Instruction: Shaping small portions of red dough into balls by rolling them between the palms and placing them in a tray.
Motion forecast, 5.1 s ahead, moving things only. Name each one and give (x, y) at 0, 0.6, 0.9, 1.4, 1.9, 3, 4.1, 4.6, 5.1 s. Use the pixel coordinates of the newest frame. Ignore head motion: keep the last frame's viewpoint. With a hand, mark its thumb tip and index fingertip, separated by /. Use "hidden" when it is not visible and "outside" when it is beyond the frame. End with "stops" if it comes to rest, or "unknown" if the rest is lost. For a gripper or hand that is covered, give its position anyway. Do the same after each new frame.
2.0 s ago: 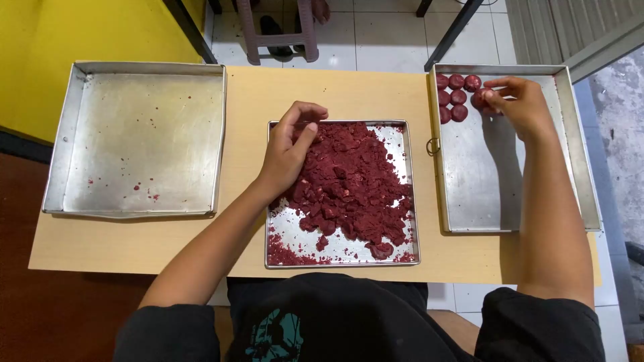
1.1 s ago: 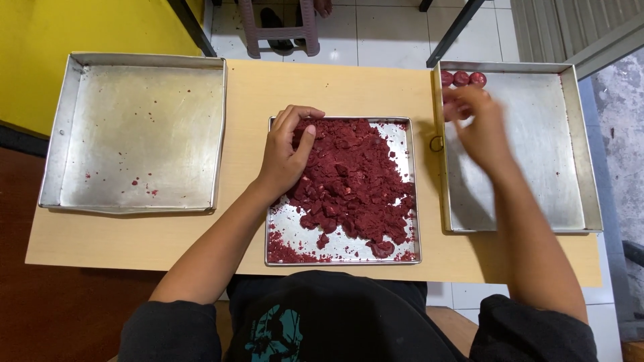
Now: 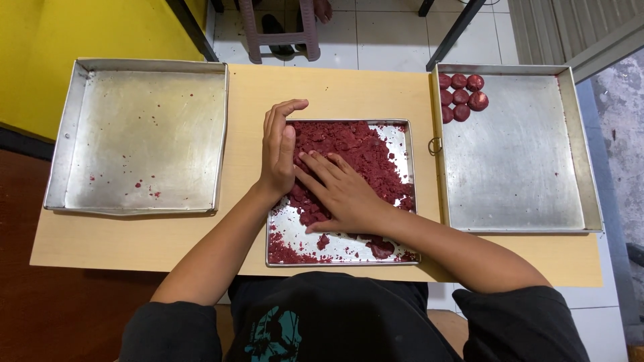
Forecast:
red dough portion: hidden hidden hidden hidden hidden hidden (356, 175) (355, 152) (355, 161)
left hand: (286, 127)/(308, 105) (282, 126)/(307, 107) (274, 124)/(302, 103) (280, 125)/(305, 106) (277, 125)/(303, 105) (279, 126)/(304, 107) (280, 129)/(307, 110) (285, 42)/(311, 3) (319, 82)/(336, 54)
right hand: (305, 236)/(294, 171) (322, 214)/(298, 186) (316, 214)/(299, 194) (317, 197)/(300, 183) (316, 191)/(298, 169) (327, 193)/(308, 194) (345, 141)/(347, 166) (347, 124)/(322, 122) (339, 135)/(339, 147)

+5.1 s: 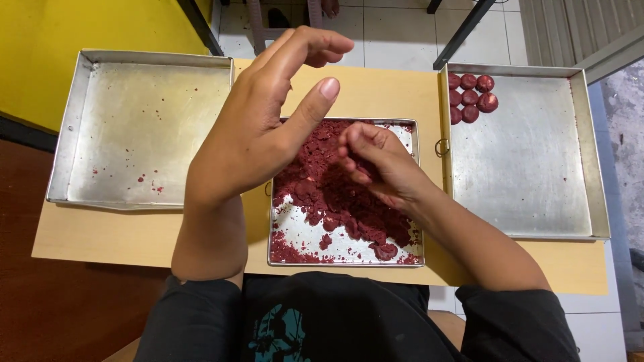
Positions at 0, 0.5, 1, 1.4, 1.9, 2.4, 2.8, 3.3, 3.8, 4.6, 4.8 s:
red dough portion: (362, 161) (369, 160) (366, 158) (381, 158) (381, 141) (392, 156) (395, 143) (470, 93) (429, 115) (369, 107) (377, 109)
left hand: (331, 81)/(349, 52) (338, 88)/(350, 57) (353, 96)/(363, 64) (359, 102)/(369, 64) (356, 101)/(367, 66) (362, 103)/(371, 65) (367, 105)/(378, 71) (369, 89)/(382, 47) (371, 103)/(396, 62) (386, 122)/(395, 106) (384, 114)/(386, 120)
right hand: (346, 135)/(346, 147) (372, 122)/(356, 162) (348, 134)/(339, 127) (374, 111)/(384, 162) (381, 113)/(363, 128) (389, 104)/(394, 162) (396, 99)/(392, 125) (479, 110)/(478, 38) (398, 154)/(437, 102) (375, 105)/(380, 105) (388, 110)/(387, 93)

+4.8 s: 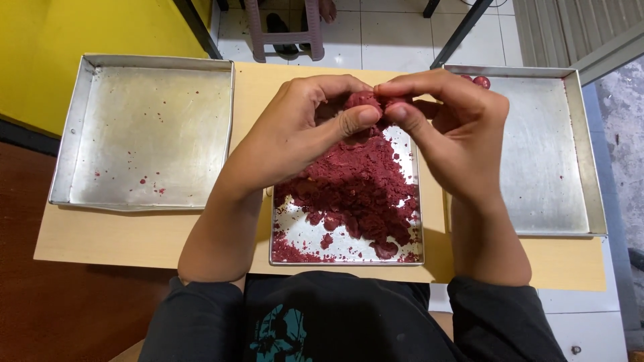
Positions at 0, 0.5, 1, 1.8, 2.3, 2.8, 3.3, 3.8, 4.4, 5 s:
red dough portion: (374, 107) (418, 91) (420, 80) (396, 111) (414, 108) (400, 86) (396, 95) (408, 98) (432, 102) (415, 98)
red dough lump: hidden (363, 101) (368, 104) (369, 129) (354, 158) hidden hidden hidden hidden hidden
left hand: (382, 110)/(384, 117) (364, 97)/(374, 84) (372, 105)/(378, 85) (383, 133)/(370, 96) (339, 181)/(345, 158) (378, 84)/(383, 61) (383, 96)/(385, 82) (385, 110)/(387, 96) (373, 156)/(352, 162) (404, 112)/(408, 73)
right hand: (385, 107)/(384, 91) (395, 111)/(409, 66) (409, 86)/(408, 67) (388, 111)/(383, 102) (395, 115)/(390, 106) (387, 109)/(382, 68) (375, 101)/(383, 69) (403, 98)/(399, 79) (444, 97)/(433, 82) (424, 103)/(408, 78)

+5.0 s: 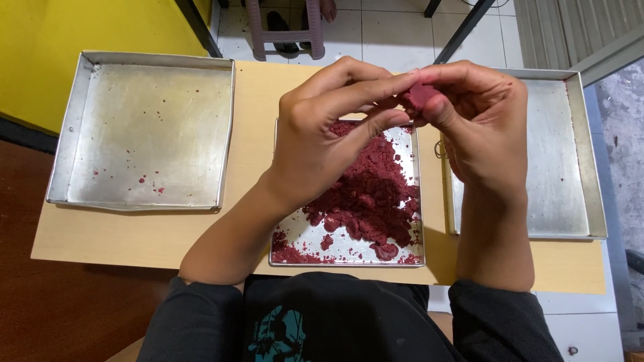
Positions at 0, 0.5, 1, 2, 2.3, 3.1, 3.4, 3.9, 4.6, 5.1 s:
red dough portion: (420, 100) (401, 82) (400, 87) (374, 75) (394, 93) (292, 72) (270, 63) (296, 72) hidden hidden
left hand: (408, 114)/(413, 74) (395, 90)/(395, 59) (391, 96)/(394, 50) (366, 74)/(382, 32) (386, 97)/(400, 64) (283, 19)/(317, 4) (242, 21)/outside (270, 29)/(317, 1) (282, 145)/(323, 86) (340, 104)/(378, 115)
right hand: (429, 104)/(412, 79) (411, 100)/(419, 64) (401, 107)/(428, 60) (409, 101)/(415, 78) (396, 99)/(405, 102) (388, 35)/(379, 36) (325, 115)/(319, 114) (375, 60)/(365, 57) (331, 166)/(318, 83) (334, 177)/(326, 61)

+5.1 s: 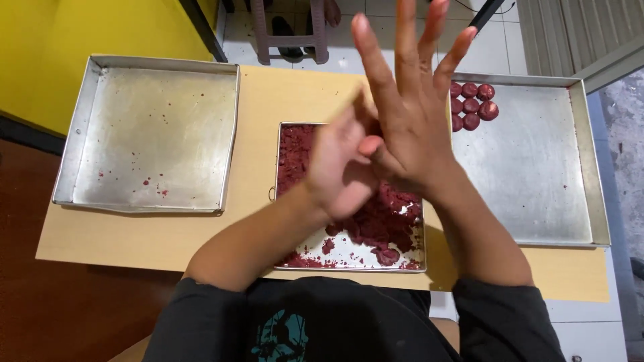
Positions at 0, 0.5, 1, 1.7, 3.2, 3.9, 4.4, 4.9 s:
red dough portion: hidden (380, 156) (349, 141) (386, 142) hidden hidden (343, 144) (466, 80)
left hand: (346, 111)/(383, 122) (371, 109)/(388, 111) (342, 69)/(404, 58) (344, 190)/(345, 168) (325, 51)/(400, 28) (339, 55)/(410, 51) (334, 48)/(397, 24) (154, 65)/(166, 73)
right hand: (338, 182)/(332, 68) (410, 175)/(349, 107) (348, 146)/(349, 132) (377, 145)/(376, 135) (348, 144)/(342, 144) (348, 138)/(337, 133) (342, 155)/(348, 147) (468, 78)/(472, 55)

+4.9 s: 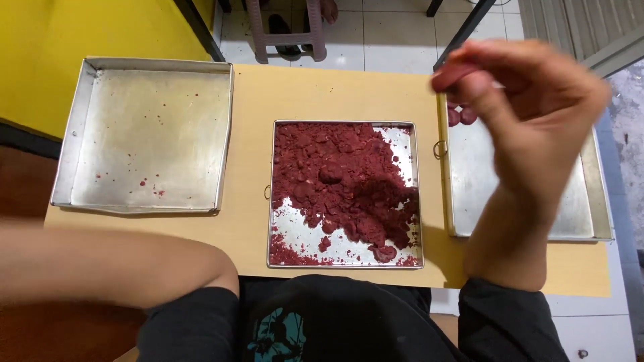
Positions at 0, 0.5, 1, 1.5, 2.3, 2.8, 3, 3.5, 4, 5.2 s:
red dough portion: (455, 76) (372, 126) (330, 132) (335, 132) (340, 131) (353, 123) (358, 120) hidden hidden hidden
left hand: (141, 70)/(152, 77) (146, 149)/(145, 115) (332, 37)/(393, 22) (317, 39)/(395, 19) (338, 52)/(388, 31) (361, 59)/(382, 30) (371, 64)/(391, 32) (346, 121)/(375, 87) (351, 73)/(406, 60) (345, 133)/(386, 77)
right hand: (456, 74)/(461, 50) (370, 133)/(376, 105) (344, 133)/(333, 128) (374, 116)/(366, 108) (345, 139)/(341, 127) (358, 117)/(352, 123) (372, 119)/(373, 113) (366, 155)/(374, 43) (334, 201)/(322, 129) (320, 278)/(292, 186)

